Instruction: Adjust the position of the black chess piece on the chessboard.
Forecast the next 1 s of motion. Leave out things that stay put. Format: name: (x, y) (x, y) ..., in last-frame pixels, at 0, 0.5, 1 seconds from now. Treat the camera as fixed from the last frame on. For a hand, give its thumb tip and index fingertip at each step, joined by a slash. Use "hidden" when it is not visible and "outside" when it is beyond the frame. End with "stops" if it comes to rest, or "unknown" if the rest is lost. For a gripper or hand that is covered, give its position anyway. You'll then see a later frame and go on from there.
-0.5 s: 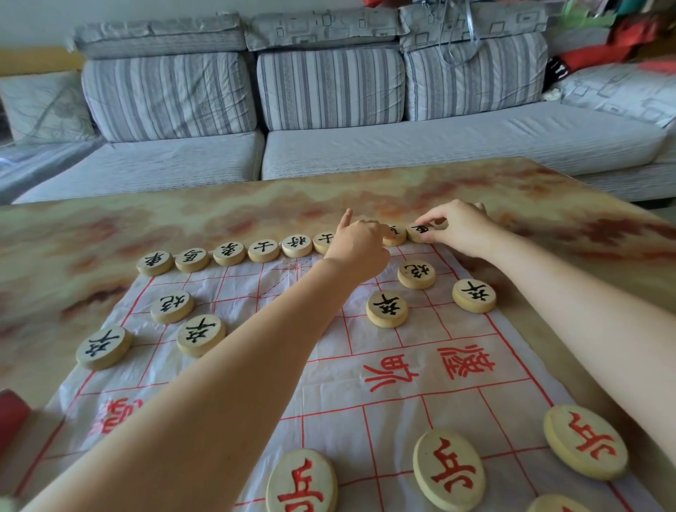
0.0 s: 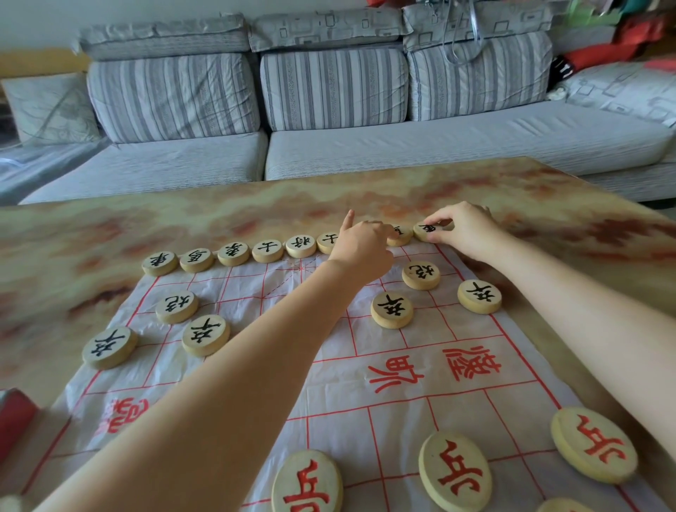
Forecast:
left hand: (382, 244)/(397, 229) (375, 235)/(390, 214) (374, 234)/(360, 223)
right hand: (422, 234)/(422, 220) (398, 235)/(394, 217) (392, 237)/(387, 229)

